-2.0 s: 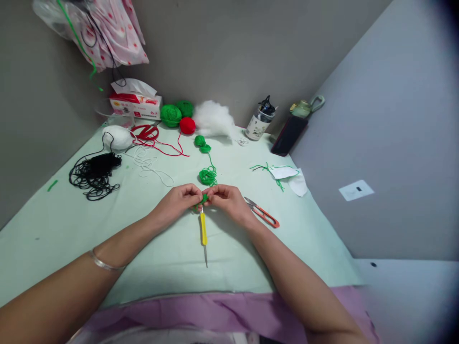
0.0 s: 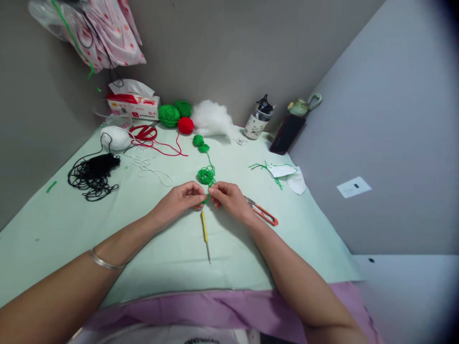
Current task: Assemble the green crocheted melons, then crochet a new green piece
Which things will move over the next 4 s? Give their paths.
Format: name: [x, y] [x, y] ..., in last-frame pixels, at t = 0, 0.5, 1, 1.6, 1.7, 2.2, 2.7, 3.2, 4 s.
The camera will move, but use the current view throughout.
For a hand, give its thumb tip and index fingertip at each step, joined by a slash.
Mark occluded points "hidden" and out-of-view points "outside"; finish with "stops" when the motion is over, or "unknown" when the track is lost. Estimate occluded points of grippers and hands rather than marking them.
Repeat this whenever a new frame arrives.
right hand: [205, 190]/[212, 198] [205, 191]/[207, 197] [203, 197]/[198, 199] [205, 196]/[201, 199] [205, 197]/[201, 198] [206, 198]/[204, 199] [206, 197]/[205, 196] [206, 196]/[204, 197] [207, 200]/[205, 201]

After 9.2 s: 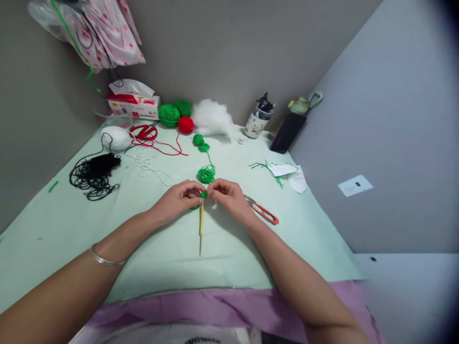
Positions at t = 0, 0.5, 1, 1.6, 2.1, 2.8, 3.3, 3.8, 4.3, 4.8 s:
yellow-handled crochet hook: [202, 220] [202, 222] [203, 217] [229, 182] [238, 176] [235, 182] [243, 177] [265, 167] [247, 190] [248, 195]
small green crochet piece: [203, 194] [203, 193] [193, 184] [198, 189] [207, 190] [213, 185] [227, 185] [246, 170] [214, 199] [215, 180]
left hand: [205, 201]/[206, 193] [209, 202]/[210, 193] [202, 188]/[194, 187] [207, 191]/[206, 198] [211, 195]/[209, 199] [210, 195]/[209, 208] [130, 129]/[124, 142] [125, 135]/[129, 138] [184, 116]/[212, 119] [220, 179]/[220, 164]
right hand: [208, 192]/[208, 194] [207, 190]/[209, 192] [211, 191]/[208, 185] [209, 185]/[208, 196] [220, 177]/[215, 179] [213, 181]/[214, 178] [224, 179]/[227, 180] [246, 165]/[248, 165] [212, 189]/[216, 189] [218, 182]/[220, 181]

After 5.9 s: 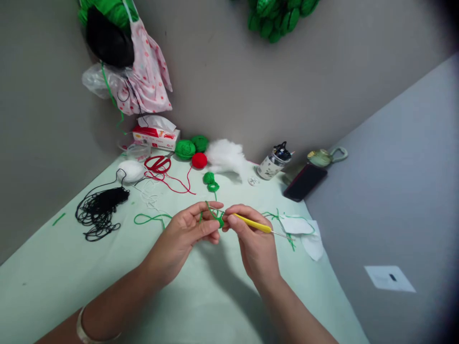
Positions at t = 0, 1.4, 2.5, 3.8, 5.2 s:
yellow-handled crochet hook: [251, 223] [263, 246] [280, 240] [273, 233] [257, 242]
small green crochet piece: [219, 221] [215, 241] [232, 226] [226, 222] [232, 221]
left hand: [221, 217]/[223, 204] [219, 234]/[218, 232] [236, 221]/[237, 217] [232, 218]/[229, 219] [234, 222]/[226, 200]
right hand: [227, 214]/[225, 211] [243, 237]/[232, 238] [258, 222]/[248, 219] [252, 222]/[243, 220] [233, 226]/[237, 225]

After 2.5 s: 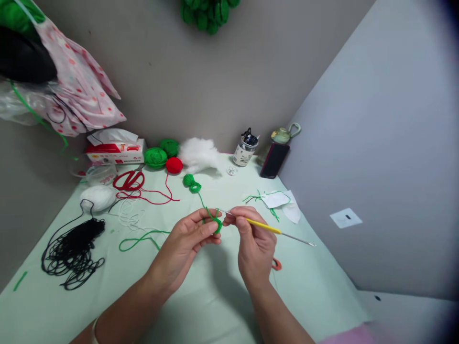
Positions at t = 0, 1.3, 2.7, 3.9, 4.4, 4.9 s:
yellow-handled crochet hook: [260, 225] [254, 219] [243, 232] [246, 222] [255, 220] [251, 256]
left hand: [220, 220]/[221, 216] [216, 218]/[214, 219] [219, 221]/[208, 201] [219, 222]/[212, 201] [215, 222]/[212, 203] [216, 225]/[206, 202]
right hand: [239, 215]/[229, 214] [235, 215]/[226, 216] [219, 224]/[222, 222] [229, 219]/[223, 216] [241, 218]/[230, 222] [226, 241]/[213, 230]

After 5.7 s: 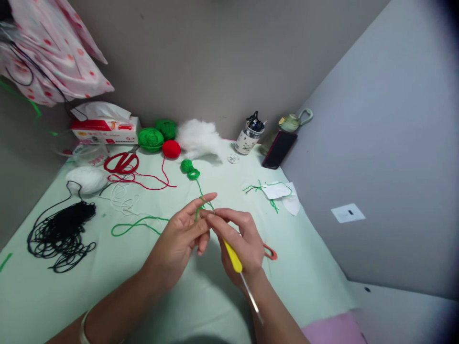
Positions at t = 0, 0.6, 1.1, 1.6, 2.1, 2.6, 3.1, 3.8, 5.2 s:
yellow-handled crochet hook: [232, 256] [255, 217] [253, 215] [252, 206] [256, 211] [255, 211] [259, 208] [268, 234] [230, 259]
left hand: [218, 212]/[217, 196] [221, 218]/[218, 196] [220, 216]/[214, 193] [226, 225]/[223, 198] [217, 212]/[214, 196] stops
right hand: [218, 229]/[208, 219] [232, 213]/[224, 211] [234, 211]/[224, 210] [241, 206]/[232, 212] [237, 207]/[229, 208] [237, 206]/[230, 208] [246, 207]/[234, 214] [240, 223]/[227, 223] [218, 229]/[209, 219]

